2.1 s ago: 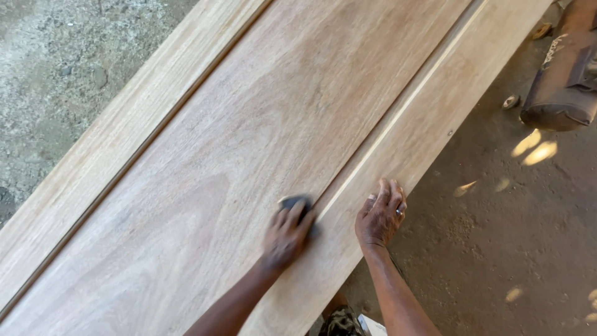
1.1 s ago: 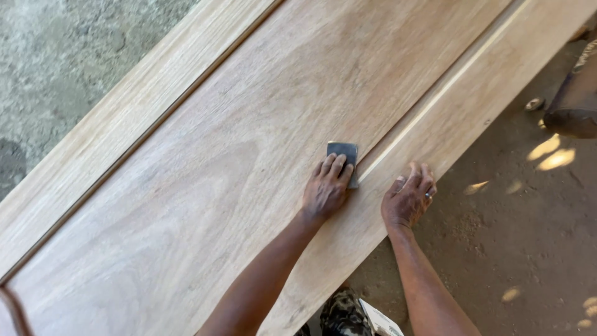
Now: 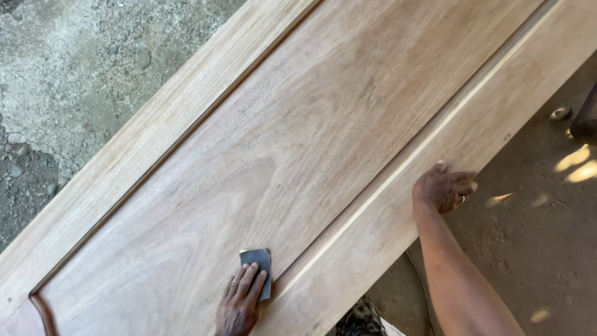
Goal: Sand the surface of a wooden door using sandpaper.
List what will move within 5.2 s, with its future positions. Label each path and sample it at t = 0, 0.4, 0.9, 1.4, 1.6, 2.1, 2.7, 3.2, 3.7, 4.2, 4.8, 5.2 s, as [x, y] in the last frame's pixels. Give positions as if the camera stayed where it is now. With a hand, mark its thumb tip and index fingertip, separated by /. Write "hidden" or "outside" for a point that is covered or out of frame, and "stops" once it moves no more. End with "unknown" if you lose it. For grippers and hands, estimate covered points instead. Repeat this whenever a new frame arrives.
folded gray sandpaper: [257, 269] [351, 127] [270, 217] [345, 142] [263, 227] [334, 99] [352, 158] [309, 231] [405, 123] [340, 195] [346, 200] [420, 126]
left hand: [257, 285]/[265, 264] [356, 151]/[356, 134] [282, 238]/[280, 215] [350, 166]/[348, 146] [273, 248]/[275, 224] [340, 124]/[339, 107] [357, 182]/[357, 161] [314, 244]/[317, 225] [406, 149]/[405, 132] [341, 215]/[345, 195] [346, 217]/[353, 197] [417, 148]/[422, 133]
right hand: [440, 164]/[474, 170] [447, 162]/[483, 176] [445, 160]/[480, 175] [448, 162]/[484, 176] [446, 160]/[482, 173] [447, 162]/[484, 176] [440, 158]/[483, 167] stops

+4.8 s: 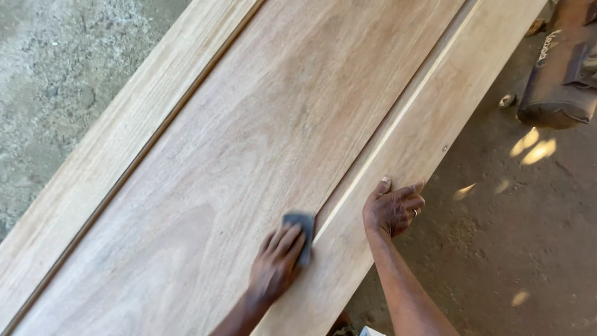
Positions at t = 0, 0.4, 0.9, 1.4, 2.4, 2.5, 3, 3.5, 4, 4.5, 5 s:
folded gray sandpaper: [299, 234] [361, 147] [282, 257] [354, 155] [316, 220] [318, 216] [368, 145] [355, 161] [330, 221] [373, 159] [401, 126]
left hand: [301, 253]/[306, 231] [362, 171]/[364, 154] [281, 274]/[288, 255] [352, 179]/[354, 164] [324, 236]/[325, 217] [323, 235]/[326, 215] [374, 164]/[373, 148] [369, 179]/[364, 161] [335, 233]/[341, 215] [377, 184]/[377, 163] [408, 147]/[408, 126]
right hand: [386, 179]/[427, 183] [388, 178]/[428, 181] [386, 177]/[425, 180] [386, 181]/[426, 184] [389, 178]/[428, 181] [388, 178]/[427, 181] [385, 181]/[424, 187] [386, 179]/[424, 183] [387, 178]/[427, 181] [402, 172]/[436, 172] [460, 102]/[466, 115]

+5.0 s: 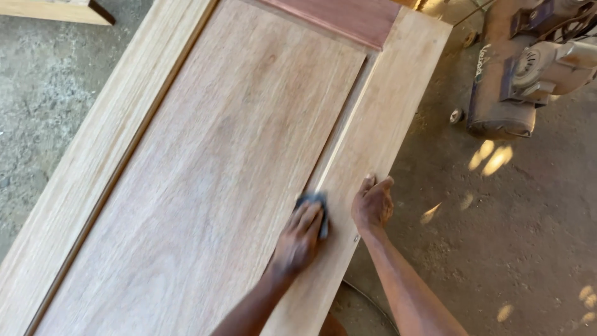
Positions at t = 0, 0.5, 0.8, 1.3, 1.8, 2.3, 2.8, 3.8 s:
folded gray sandpaper: [313, 211] [300, 239] [312, 214] [235, 295] [251, 255] outside [299, 173] [263, 186]
left hand: [322, 231]/[320, 210] [310, 256]/[309, 236] [327, 228]/[319, 211] [247, 311]/[239, 292] [264, 271]/[257, 253] outside [311, 198]/[307, 178] [274, 207]/[267, 189]
right hand: [370, 175]/[382, 182] [371, 175]/[387, 180] [370, 174]/[390, 178] [375, 166]/[393, 173] [372, 178]/[401, 184] [371, 180]/[401, 186] [373, 181]/[403, 186] [378, 178]/[408, 184]

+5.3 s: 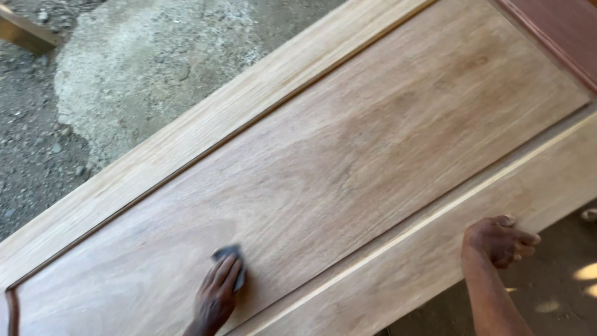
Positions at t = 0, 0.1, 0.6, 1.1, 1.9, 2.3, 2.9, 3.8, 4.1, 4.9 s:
folded gray sandpaper: [229, 264] [275, 216] [326, 187] [277, 202] [236, 239] [354, 118] [242, 191] [212, 212] [347, 105] [315, 160]
left hand: [240, 275]/[241, 256] [285, 234]/[283, 215] [332, 211]/[331, 189] [291, 219]/[286, 201] [253, 251]/[248, 230] [358, 135]/[357, 119] [270, 198]/[252, 189] [215, 229]/[216, 211] [352, 125]/[354, 106] [321, 182]/[322, 163]
right hand: [512, 218]/[542, 241] [513, 218]/[544, 242] [518, 219]/[548, 243] [514, 220]/[545, 246] [517, 221]/[547, 246] [518, 224]/[549, 248] [525, 226]/[557, 249] [522, 223]/[557, 250] [508, 225]/[542, 254] [497, 198]/[538, 224]

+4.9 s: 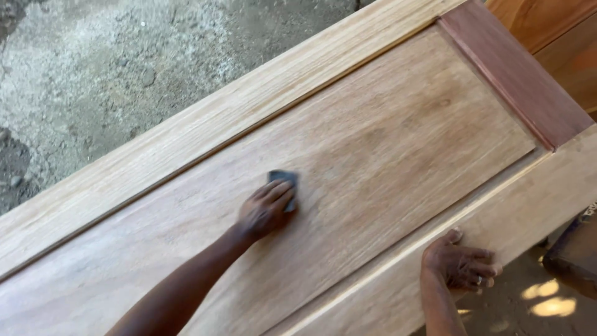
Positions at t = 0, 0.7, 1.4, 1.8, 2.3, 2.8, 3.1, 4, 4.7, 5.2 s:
folded gray sandpaper: [284, 187] [216, 248] [353, 169] [306, 216] [371, 168] [336, 196] [419, 145] [441, 159] [412, 211] [295, 271]
left hand: [289, 209]/[291, 189] [226, 260]/[229, 240] [351, 189]/[359, 172] [310, 235]/[314, 217] [368, 189]/[373, 174] [339, 218]/[343, 200] [419, 164]/[426, 152] [441, 178]/[447, 166] [407, 232]/[417, 219] [286, 290]/[299, 273]

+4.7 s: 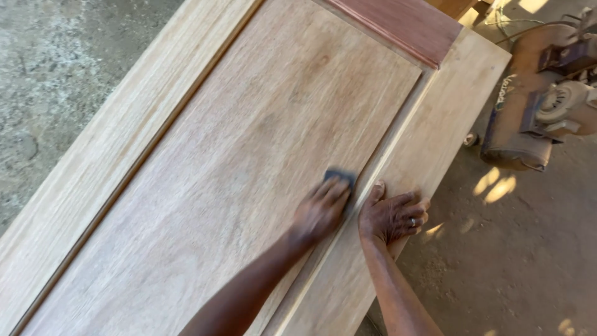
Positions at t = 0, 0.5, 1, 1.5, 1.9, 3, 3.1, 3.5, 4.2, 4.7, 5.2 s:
folded gray sandpaper: [340, 185] [251, 298] [274, 144] [157, 318] [231, 146] [244, 117] [213, 167] [148, 253] [111, 277] [200, 124] outside
left hand: [343, 207]/[347, 190] [249, 320]/[255, 298] [282, 165]/[284, 147] [172, 330]/[167, 311] [239, 165]/[241, 147] [253, 141]/[252, 123] [221, 190]/[218, 168] [168, 263]/[158, 245] [136, 290]/[120, 273] [219, 141]/[210, 123] outside/[71, 325]
right hand: [382, 182]/[422, 191] [384, 178]/[423, 187] [386, 182]/[425, 192] [386, 177]/[425, 194] [389, 179]/[428, 191] [392, 179]/[434, 193] [394, 177]/[435, 189] [389, 179]/[432, 191] [396, 178]/[438, 190] [393, 180]/[437, 193] [394, 175]/[436, 186]

